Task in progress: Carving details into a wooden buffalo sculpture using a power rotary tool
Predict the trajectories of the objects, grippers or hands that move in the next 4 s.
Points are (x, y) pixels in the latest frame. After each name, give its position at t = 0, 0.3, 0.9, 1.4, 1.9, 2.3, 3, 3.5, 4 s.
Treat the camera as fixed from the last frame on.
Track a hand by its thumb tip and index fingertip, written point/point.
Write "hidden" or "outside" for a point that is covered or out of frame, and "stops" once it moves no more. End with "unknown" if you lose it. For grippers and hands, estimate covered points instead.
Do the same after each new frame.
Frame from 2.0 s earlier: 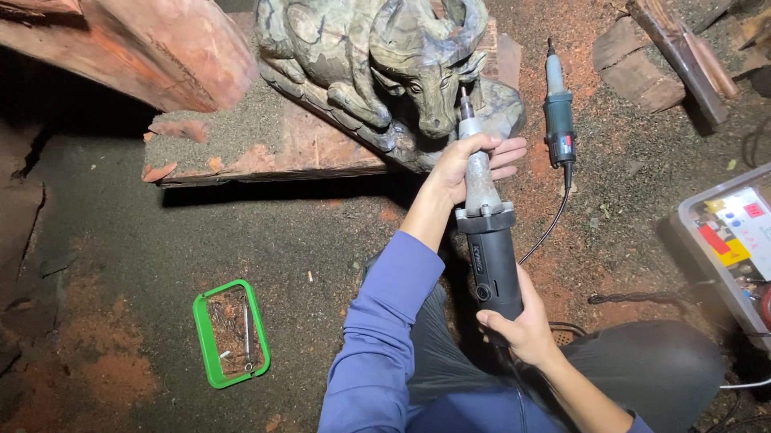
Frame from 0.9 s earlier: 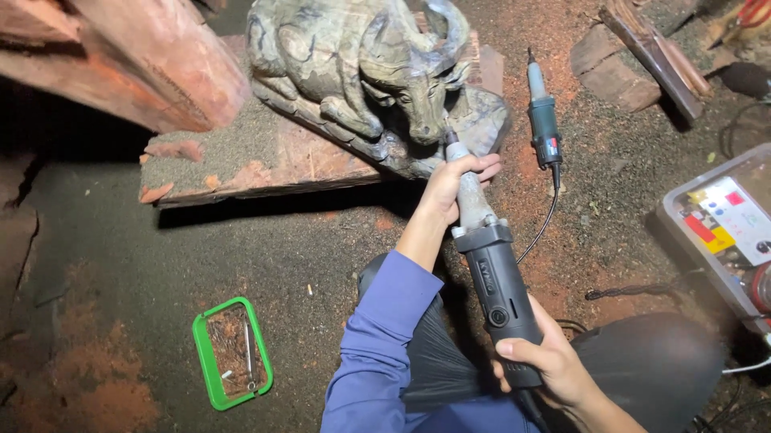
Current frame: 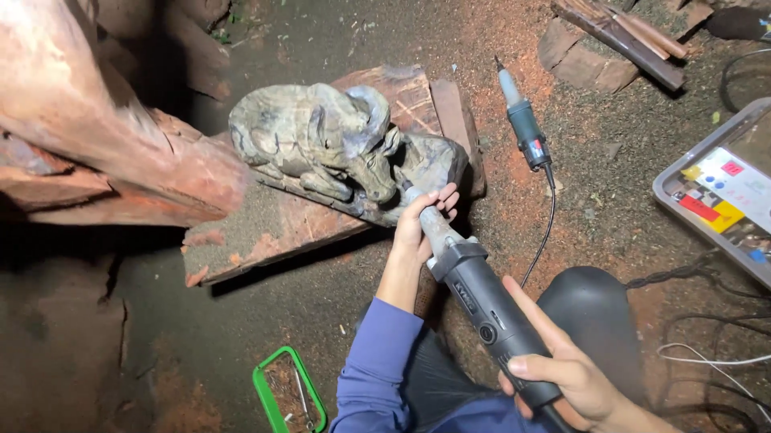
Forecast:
black and silver rotary tool: (461, 265) (465, 257) (466, 258) (455, 268) (445, 276) (436, 283) (435, 286) stops
left hand: (436, 193)/(454, 187) (433, 193)/(443, 196) (437, 197)/(450, 187) (430, 202)/(446, 189) (430, 206)/(452, 190) (428, 211)/(449, 194) (427, 215)/(444, 191) stops
right hand: (510, 364)/(508, 278) (522, 345)/(511, 262) (527, 350)/(514, 265) (493, 366)/(498, 281) (463, 381)/(484, 294) (444, 387)/(474, 305) (438, 385)/(470, 308) (440, 383)/(472, 307) (443, 390)/(474, 310)

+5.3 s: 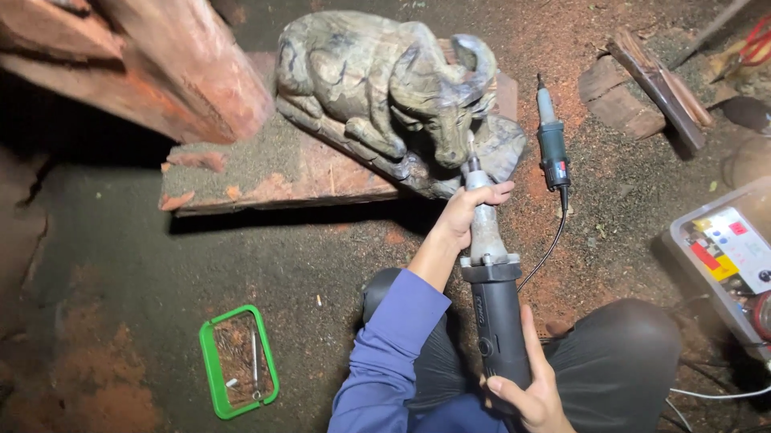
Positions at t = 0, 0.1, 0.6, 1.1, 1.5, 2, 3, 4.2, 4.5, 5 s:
black and silver rotary tool: (492, 278) (494, 282) (531, 260) (524, 276) (502, 302) (488, 293) (491, 294) (547, 255) stops
left hand: (502, 201)/(514, 186) (506, 203)/(506, 189) (522, 183)/(515, 185) (521, 197)/(520, 184) (496, 221)/(499, 209) (489, 214)/(503, 208) (494, 215)/(505, 205) (512, 190)/(511, 184) (513, 194)/(511, 185) (518, 198)/(513, 185)
right hand: (491, 378)/(530, 308) (494, 388)/(534, 314) (580, 368)/(579, 282) (556, 382)/(567, 303) (529, 407)/(519, 340) (504, 398)/(500, 335) (501, 402)/(503, 333) (615, 346)/(581, 294) (606, 348)/(575, 292) (597, 349)/(571, 294)

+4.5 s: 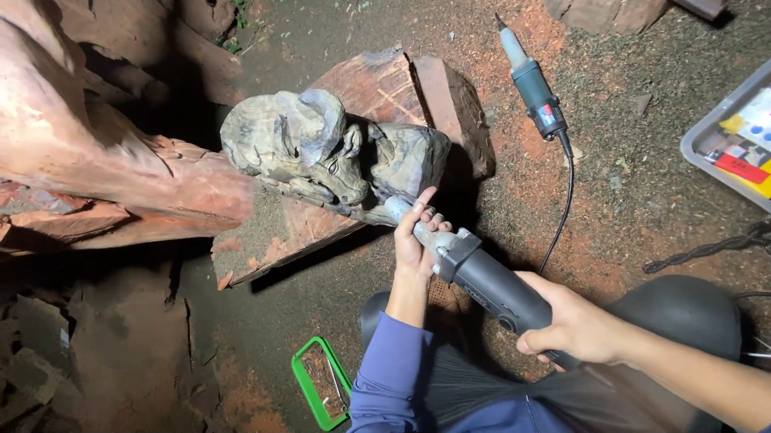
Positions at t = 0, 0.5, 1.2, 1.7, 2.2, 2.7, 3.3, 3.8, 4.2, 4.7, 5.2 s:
black and silver rotary tool: (460, 259) (466, 259) (472, 260) (474, 262) (475, 277) (391, 312) (376, 307) (373, 308) (376, 306) (373, 310) (407, 336)
left hand: (421, 204)/(433, 187) (428, 206)/(434, 187) (436, 206)/(436, 187) (438, 208)/(437, 187) (435, 228)/(438, 187) (374, 246)/(398, 224) (374, 248)/(392, 233) (368, 252)/(390, 234) (374, 247)/(393, 233) (368, 253)/(389, 239) (383, 279)/(393, 272)
right hand: (520, 349)/(495, 290) (522, 349)/(500, 291) (531, 344)/(506, 283) (526, 344)/(505, 278) (520, 356)/(515, 281) (399, 396)/(413, 355) (370, 377)/(388, 346) (368, 376)/(386, 346) (369, 376)/(386, 346) (368, 379)/(388, 346) (424, 402)/(438, 345)

